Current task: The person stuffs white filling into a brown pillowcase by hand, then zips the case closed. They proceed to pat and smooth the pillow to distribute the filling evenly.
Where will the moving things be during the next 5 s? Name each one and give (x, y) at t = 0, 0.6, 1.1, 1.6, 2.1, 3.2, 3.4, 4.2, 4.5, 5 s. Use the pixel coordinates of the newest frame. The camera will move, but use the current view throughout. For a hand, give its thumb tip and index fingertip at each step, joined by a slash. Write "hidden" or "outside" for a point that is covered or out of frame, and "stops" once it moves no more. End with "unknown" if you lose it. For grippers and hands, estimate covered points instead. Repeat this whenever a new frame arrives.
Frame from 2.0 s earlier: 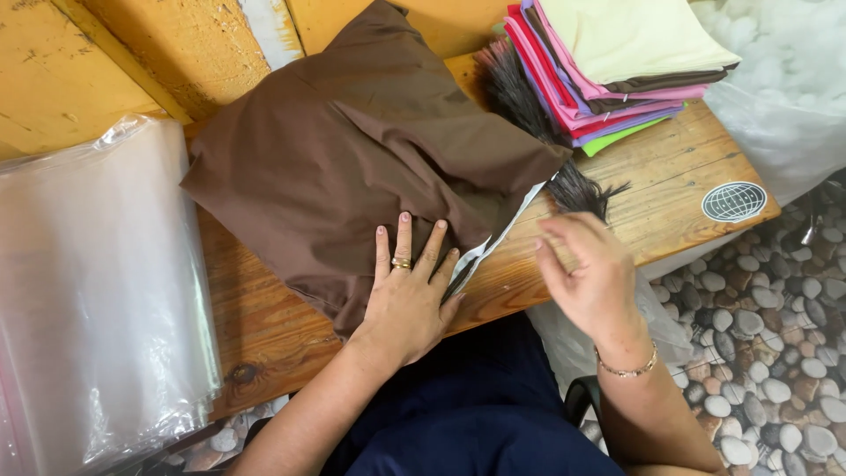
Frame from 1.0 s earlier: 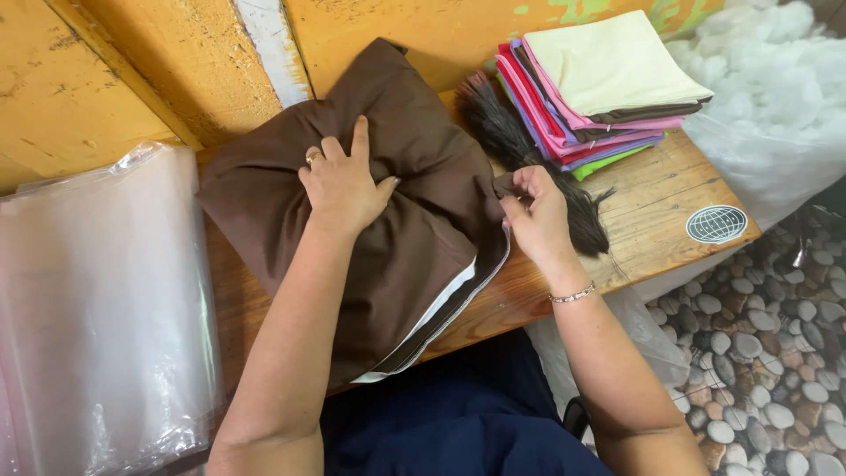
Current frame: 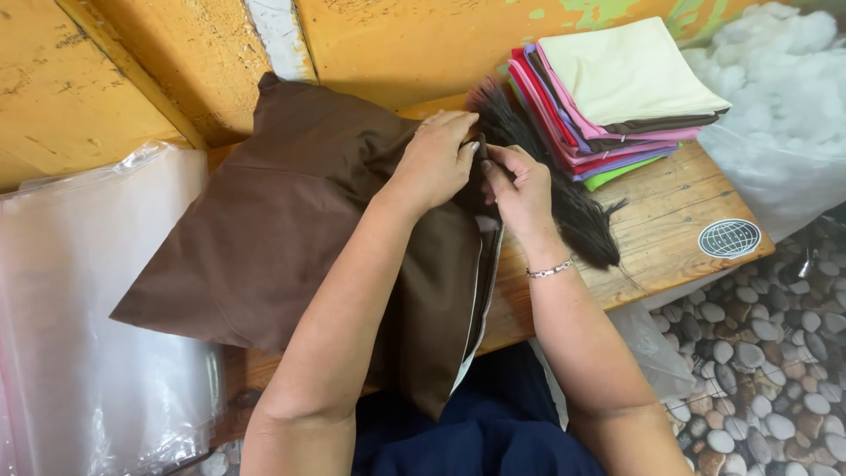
left hand: (473, 145)/(476, 119) (460, 148)/(461, 144) (463, 151)/(461, 146) (473, 162)/(470, 163) (420, 121)/(420, 128) (461, 226)/(457, 215) (468, 238)/(462, 216) (473, 346)/(462, 332) (496, 255)/(486, 255) (464, 171)/(451, 175)
right hand: (485, 163)/(480, 150) (463, 202)/(462, 221) (495, 171)/(496, 173) (480, 174)/(477, 163) (485, 189)/(485, 194) (492, 185)/(490, 184) (486, 196)/(482, 193) (489, 189)/(486, 191) (485, 186)/(487, 182) (471, 200)/(469, 197)

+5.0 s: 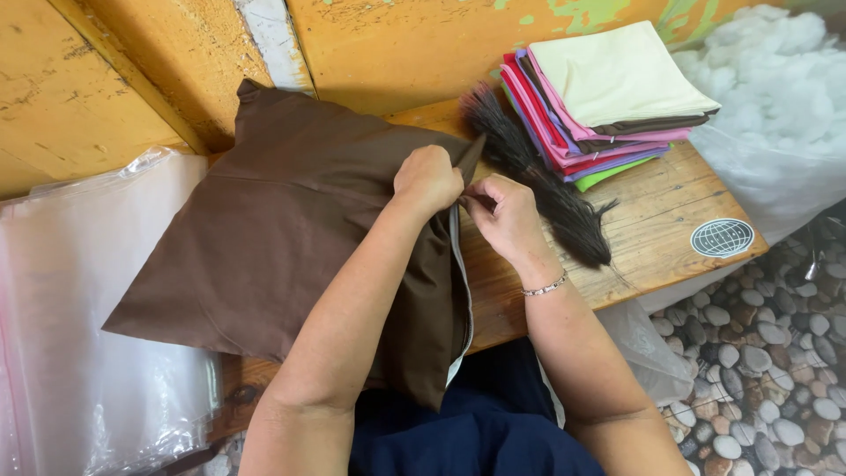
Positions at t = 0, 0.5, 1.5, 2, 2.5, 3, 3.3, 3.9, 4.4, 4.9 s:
brown zippered pillow: (311, 238) (289, 230) (363, 258) (386, 272) (399, 283) (387, 269) (385, 265) (420, 252) (413, 252) (410, 261)
left hand: (457, 172)/(446, 176) (402, 130)/(400, 142) (363, 238)/(342, 230) (368, 241)/(366, 207) (373, 239)/(366, 234) (359, 287)/(328, 232) (348, 280)/(318, 234) (395, 264)/(386, 255) (391, 256)/(363, 206) (377, 260)/(355, 252)
right hand: (463, 200)/(462, 197) (465, 316)/(473, 324) (506, 206)/(498, 199) (406, 299)/(389, 255) (418, 244)/(415, 201) (471, 293)/(460, 270) (490, 219)/(494, 185) (434, 199)/(448, 177) (443, 209)/(452, 178) (436, 257)/(444, 202)

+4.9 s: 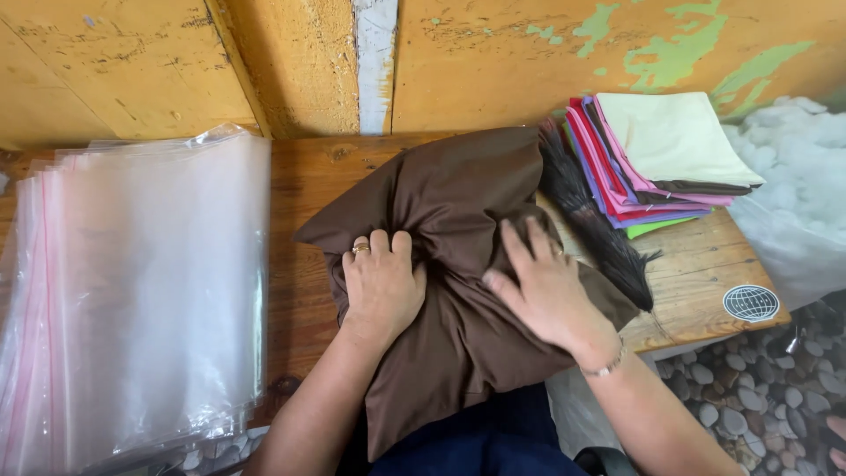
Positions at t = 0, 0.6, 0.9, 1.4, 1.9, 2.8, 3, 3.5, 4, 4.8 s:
brown zippered pillow: (456, 278) (472, 246) (443, 253) (440, 265) (453, 284) (443, 284) (438, 296) (444, 277) (434, 282) (455, 274)
left hand: (420, 271)/(400, 259) (480, 360)/(466, 306) (430, 243)/(414, 206) (417, 254)/(416, 248) (422, 249)/(400, 196) (430, 246)/(407, 201) (415, 252)/(405, 222) (394, 220)/(371, 219) (386, 243)/(357, 232) (441, 238)/(416, 187)
right hand: (488, 278)/(500, 226) (538, 211)/(536, 160) (474, 288)/(463, 245) (467, 260)/(472, 244) (491, 211)/(502, 169) (475, 216)/(487, 191) (457, 256)/(453, 240) (526, 313)/(544, 244) (512, 297)/(522, 249) (476, 251)/(467, 224)

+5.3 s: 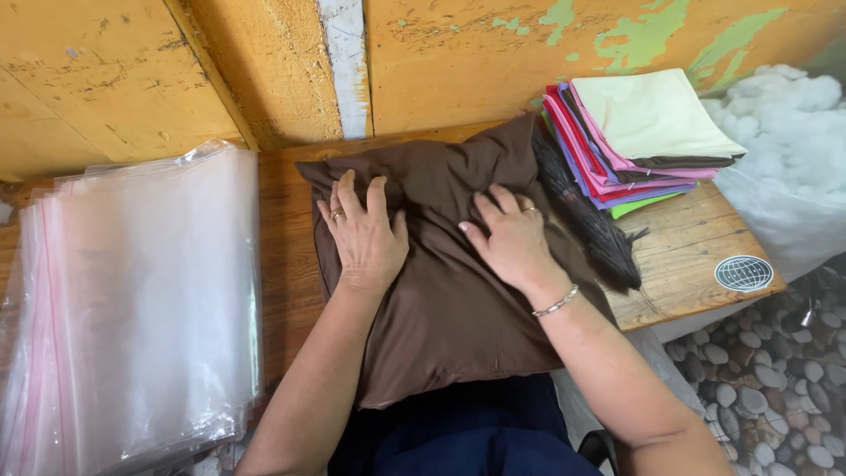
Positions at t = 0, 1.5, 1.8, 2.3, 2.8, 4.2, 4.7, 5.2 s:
brown zippered pillow: (447, 264) (444, 279) (444, 281) (456, 280) (449, 282) (479, 311) (457, 291) (448, 287)
left hand: (398, 218)/(377, 181) (423, 219)/(414, 211) (418, 219)/(408, 193) (421, 215)/(402, 211) (399, 216)/(380, 212) (441, 270)/(435, 262) (380, 233)/(364, 188) (428, 284)/(420, 286)
right hand: (465, 227)/(477, 198) (450, 195)/(458, 160) (464, 194)/(478, 181) (481, 194)/(490, 177) (512, 251)/(549, 197) (507, 230)/(508, 202) (512, 222)/(531, 183) (473, 307)/(461, 257)

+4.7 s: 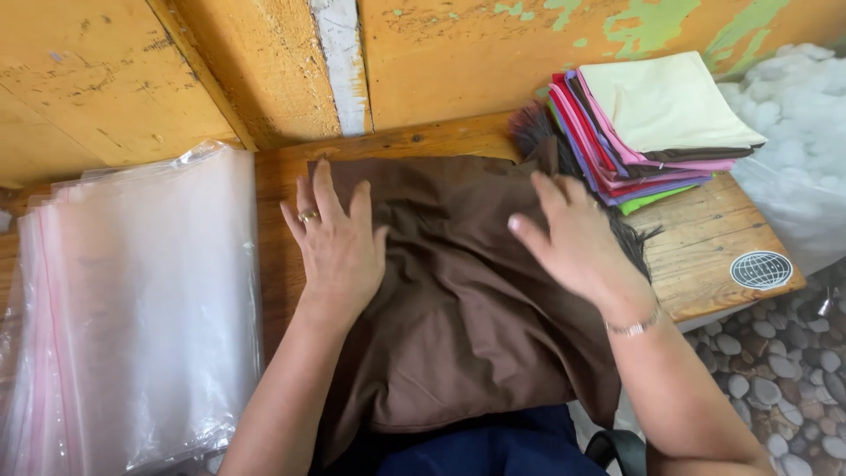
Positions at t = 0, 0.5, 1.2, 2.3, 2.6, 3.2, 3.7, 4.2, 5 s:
brown zippered pillow: (460, 294) (451, 287) (453, 266) (445, 258) (426, 273) (429, 271) (446, 289) stops
left hand: (380, 235)/(362, 189) (431, 285)/(423, 286) (409, 253)/(394, 266) (420, 240)/(416, 212) (411, 238)/(387, 196) (400, 229)/(388, 218) (415, 208)/(392, 179) (424, 225)/(408, 221) (358, 191)/(342, 191)
right hand: (516, 221)/(536, 180) (477, 308)/(464, 257) (468, 290)/(505, 214) (482, 228)/(482, 190) (440, 261)/(437, 245) (471, 221)/(459, 219) (476, 187)/(492, 155) (451, 222)/(454, 178) (474, 193)/(499, 182)

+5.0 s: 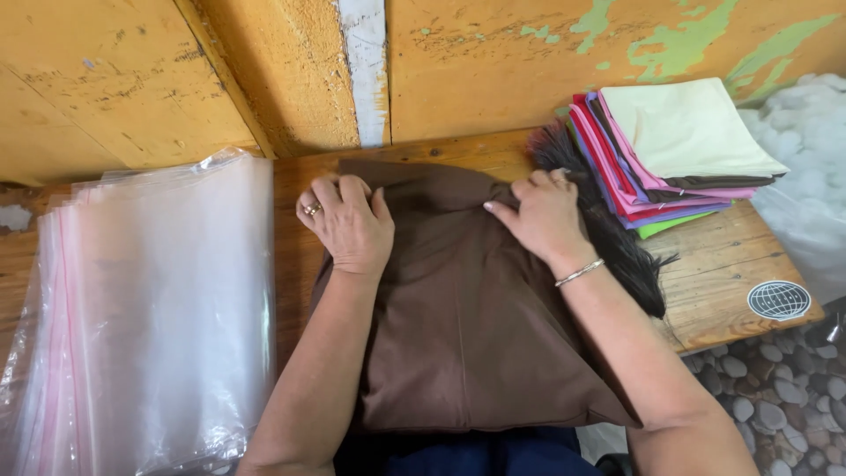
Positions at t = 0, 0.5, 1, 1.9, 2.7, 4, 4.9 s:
brown zippered pillow: (460, 301) (457, 302) (447, 284) (442, 275) (452, 288) (444, 290) (445, 284)
left hand: (376, 200)/(361, 200) (462, 254)/(446, 212) (452, 196)/(399, 172) (396, 214)/(365, 183) (441, 222)/(403, 183) (433, 233)/(417, 200) (450, 249)/(456, 217)
right hand: (492, 207)/(517, 196) (485, 272)/(474, 235) (489, 258)/(495, 245) (522, 287)/(549, 226) (484, 307)/(515, 248) (468, 240)/(466, 185) (506, 201)/(508, 183)

